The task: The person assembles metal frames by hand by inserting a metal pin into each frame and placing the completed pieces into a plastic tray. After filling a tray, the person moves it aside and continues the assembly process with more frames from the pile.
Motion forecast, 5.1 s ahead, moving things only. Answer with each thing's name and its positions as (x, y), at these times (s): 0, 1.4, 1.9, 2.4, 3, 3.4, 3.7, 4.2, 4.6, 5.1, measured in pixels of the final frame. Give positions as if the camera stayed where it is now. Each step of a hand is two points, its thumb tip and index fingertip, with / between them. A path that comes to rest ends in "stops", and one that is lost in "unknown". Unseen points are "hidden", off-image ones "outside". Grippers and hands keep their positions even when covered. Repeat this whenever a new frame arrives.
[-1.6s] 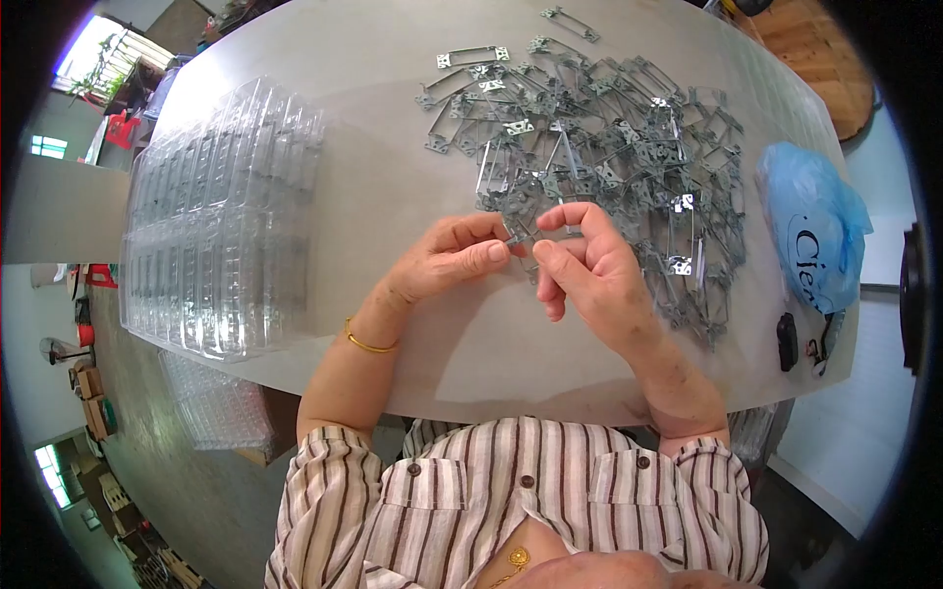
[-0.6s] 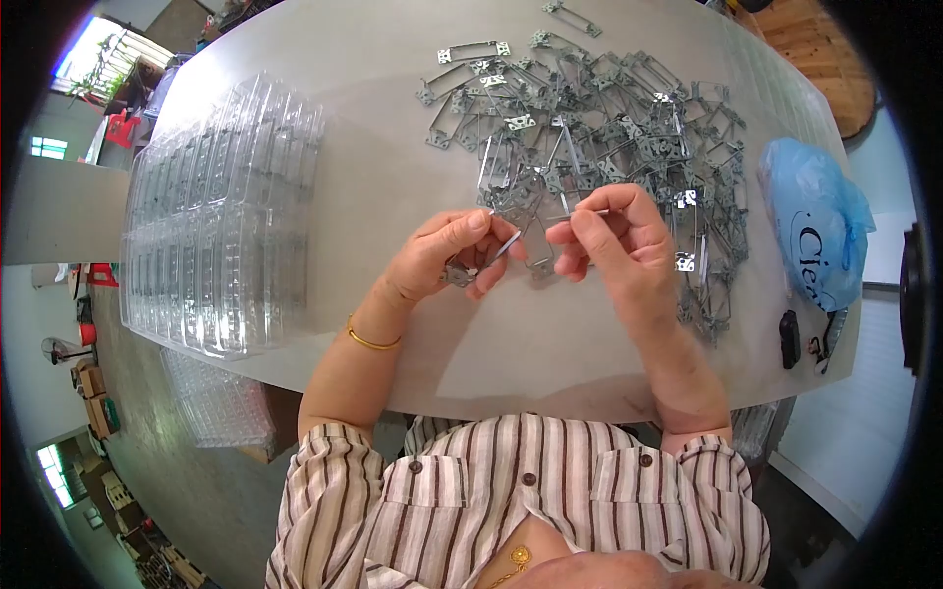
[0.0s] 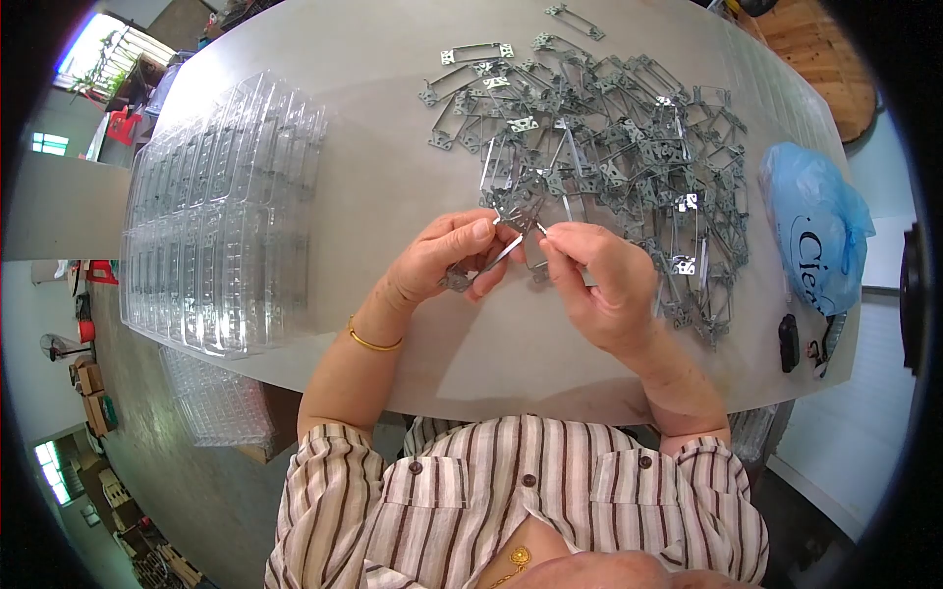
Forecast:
rectangular metal frame: (488, 249) (472, 248) (496, 247) (505, 243) (472, 239) (434, 263) (438, 270) (419, 264) (401, 276) (364, 307)
metal pin: (542, 230) (548, 228) (532, 242) (533, 248) (691, 356) (843, 508) (829, 550) (836, 532) (846, 488) (651, 365)
left hand: (488, 217)/(517, 253) (468, 221)/(507, 258) (497, 237)/(516, 253) (504, 253)/(517, 254) (472, 260)/(470, 216) (432, 282)/(439, 252) (424, 286)/(443, 253) (441, 291)/(436, 282) (411, 303)/(410, 298) (364, 351)/(365, 347)
right hand: (552, 248)/(559, 239) (556, 243)/(558, 227) (544, 257)/(547, 249) (544, 265)/(543, 269) (690, 254)/(649, 262) (814, 551)/(809, 545) (802, 577)/(799, 578) (813, 535)/(796, 523) (821, 526)/(797, 489) (731, 425)/(682, 389)

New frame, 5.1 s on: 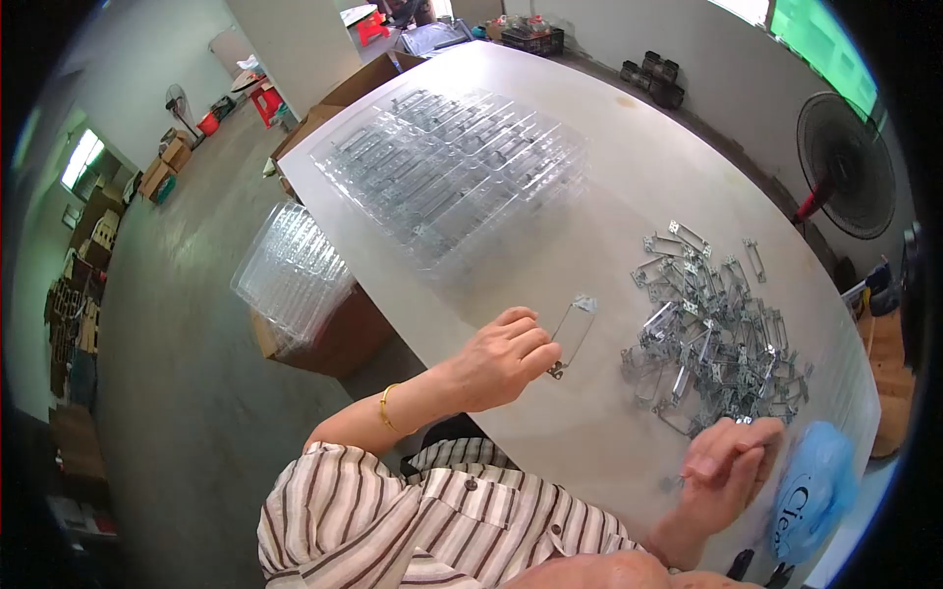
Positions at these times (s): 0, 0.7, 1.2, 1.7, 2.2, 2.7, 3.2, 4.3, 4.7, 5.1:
rectangular metal frame: (570, 334) (459, 219) (464, 228) (470, 229) hidden hidden hidden hidden hidden hidden
rectangular metal frame: (690, 237) (690, 237) (690, 237) (690, 237) (690, 237) (690, 237) (700, 242) (624, 363) (626, 383) (626, 387)
metal pin: (743, 421) (553, 391) (554, 389) (552, 388) (546, 398) (528, 409) (526, 406) (647, 395) (654, 391) (659, 387)
left hand: (539, 359)/(552, 357) (435, 234)/(440, 234) (439, 232)/(446, 236) (447, 246)/(453, 237) (560, 293)/(571, 284) (698, 244)/(696, 241) (709, 241)/(706, 238) (652, 328)/(655, 356) (657, 356)/(656, 377) (655, 367)/(652, 380)
right hand: (764, 453)/(745, 442) (552, 399)/(555, 396) (554, 397)/(556, 396) (554, 397)/(555, 394) (550, 411)/(554, 406) (541, 420)/(548, 416) (533, 419)/(542, 409) (651, 404)/(647, 406) unknown

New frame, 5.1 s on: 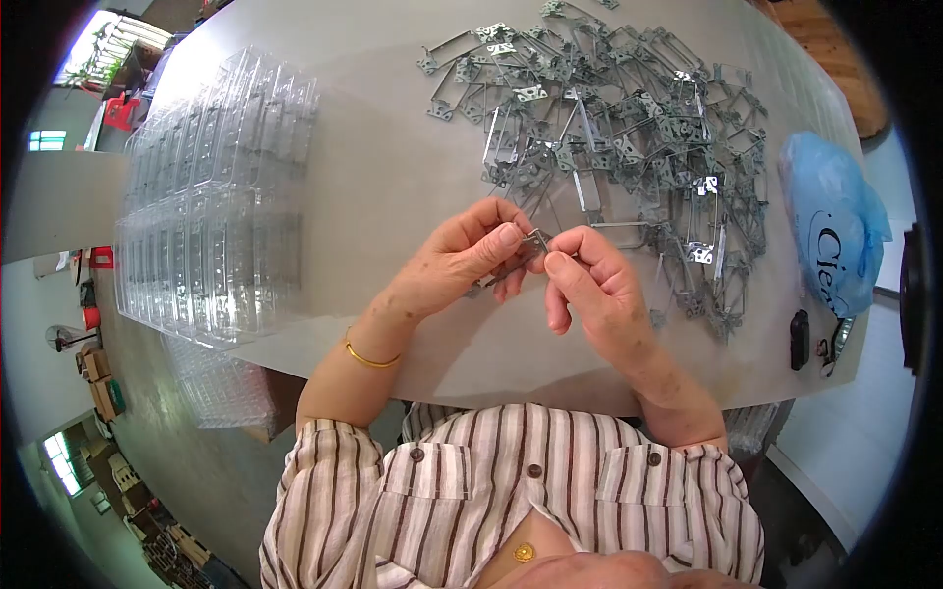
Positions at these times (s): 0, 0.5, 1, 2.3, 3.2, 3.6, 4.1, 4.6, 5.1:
rectangular metal frame: (505, 264) (508, 243) (514, 249) (496, 259) (513, 259) (527, 284) (504, 275) (506, 267) (519, 258)
metal pin: (542, 244) (534, 249) (536, 249) (542, 250) (546, 259) (548, 258) (569, 252) (546, 256) (546, 253)
left hand: (513, 226)/(530, 235) (514, 240)/(520, 235) (529, 265)/(523, 241) (495, 220)/(506, 227) (521, 265)/(518, 244) (528, 307)/(528, 277) (509, 242)/(515, 250) (510, 248)/(514, 239) (520, 273)/(510, 244)
right hand: (556, 259)/(550, 268) (551, 266)/(547, 270) (551, 259)/(546, 247) (555, 266)/(551, 271) (557, 255)/(545, 252) (551, 260)/(543, 275) (580, 259)/(585, 248) (560, 271)/(570, 266) (555, 274)/(552, 287)

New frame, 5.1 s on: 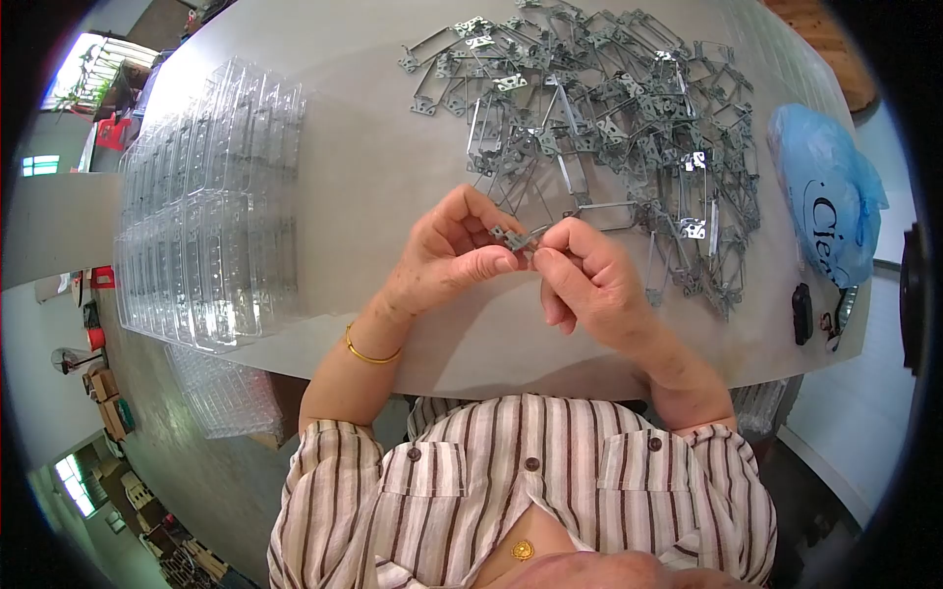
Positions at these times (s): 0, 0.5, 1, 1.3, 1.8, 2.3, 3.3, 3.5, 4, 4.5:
rectangular metal frame: (508, 243) (487, 226) (503, 228) (519, 253) (503, 226) (513, 228) (526, 245) (528, 252) (499, 223) (506, 226)
metal pin: (533, 236) hidden hidden hidden (574, 213) (560, 218) (549, 219) (552, 227) (573, 200) (550, 213)
left hand: (508, 256)/(497, 229) (453, 214)/(466, 192) (433, 213)/(482, 200) (485, 230)/(500, 251) (486, 214)/(485, 247) (496, 228)/(516, 243) (519, 270)/(514, 273) (520, 285)/(511, 287) (480, 221)/(497, 249) (485, 226)/(500, 248)
right hand: (544, 255)/(542, 269) (526, 260)/(515, 265) (561, 243)/(568, 236) (564, 266)/(574, 257) (582, 224)/(591, 221) (571, 230)/(578, 227) (564, 227)/(558, 233) (561, 231)/(558, 242) (587, 207)/(578, 214) (563, 227)/(558, 228)

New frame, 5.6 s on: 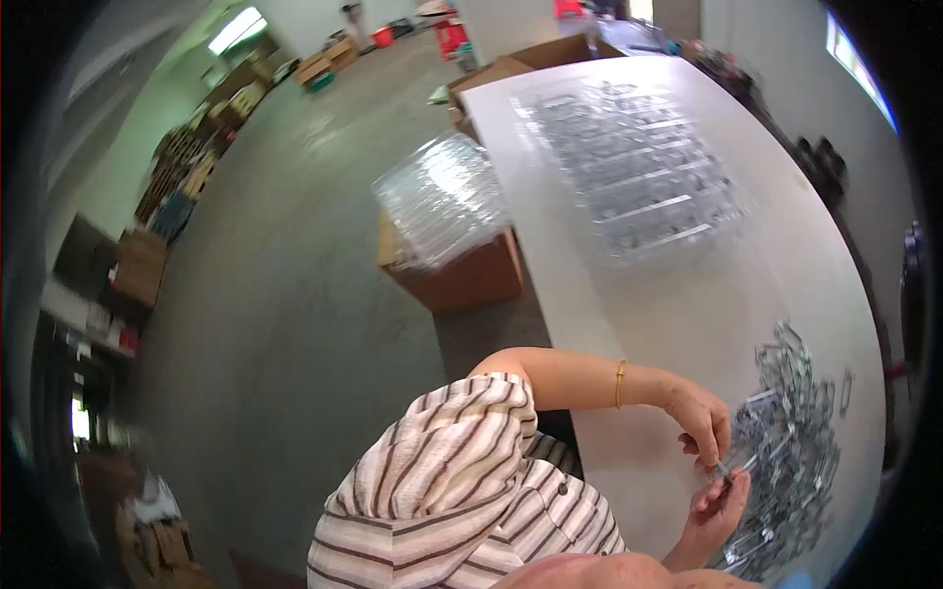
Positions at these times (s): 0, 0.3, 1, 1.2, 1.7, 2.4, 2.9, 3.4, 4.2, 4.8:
rectangular metal frame: (718, 470) (664, 471) (619, 450) (627, 427) (634, 409) (635, 410) (636, 411) (636, 413) (636, 413) (639, 420)
left hand: (710, 467)/(704, 472) (655, 471)/(649, 474) (618, 454)/(615, 459) (628, 433)/(624, 440) (636, 405)/(636, 413) (638, 406)/(637, 413) (639, 407)/(636, 415) (638, 409)/(635, 416) (639, 408)/(637, 415) (642, 420)/(641, 423)
right hand: (747, 474)/(736, 475) (699, 459)/(690, 462) (693, 402)/(691, 405) (687, 410)/(682, 416) (685, 410)/(680, 409) (673, 419)/(671, 417) (676, 418)/(670, 416) unknown

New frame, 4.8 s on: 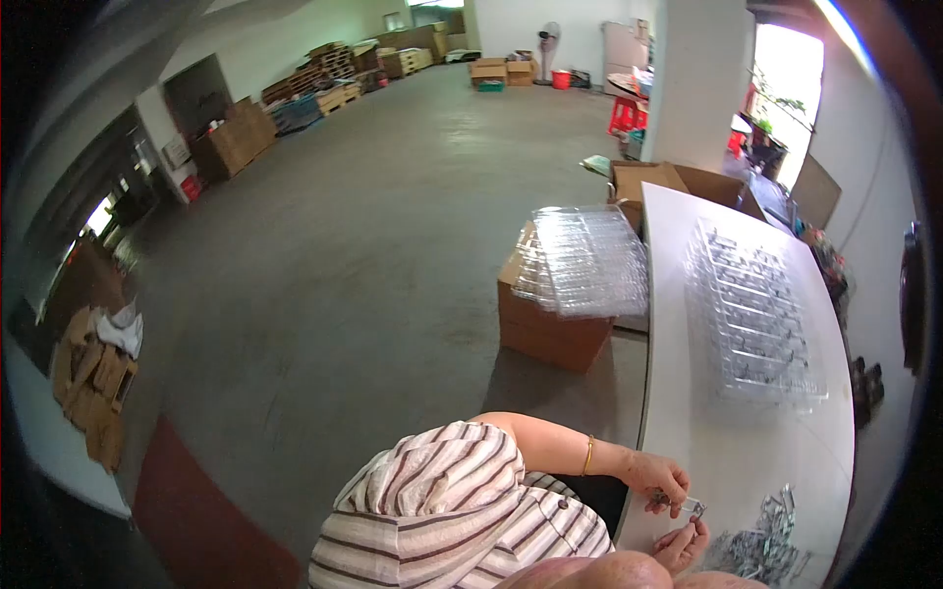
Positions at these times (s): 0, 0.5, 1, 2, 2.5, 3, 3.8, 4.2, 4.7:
rectangular metal frame: (679, 504) (681, 515) (679, 521) (686, 501) (675, 527) (672, 531) (715, 507) (809, 398) (800, 389)
metal pin: (695, 521) (685, 538) (684, 538) (686, 528) (697, 542) (700, 546) (705, 550) (701, 544) (700, 541)
left hand: (684, 503)/(678, 507) (686, 509)/(679, 515) (686, 511)/(670, 521) (687, 501)/(679, 511) (669, 532)/(664, 531) (670, 514)/(668, 515) (705, 496)/(703, 497) (805, 384)/(801, 379) (796, 379)/(794, 374)
right hand: (695, 525)/(696, 518) (680, 545)/(682, 539) (679, 546)/(677, 543) (679, 537)/(674, 536) (691, 548)/(690, 541) (695, 552)/(692, 546) (700, 556)/(699, 549) (695, 550)/(693, 543) (694, 549)/(691, 543)

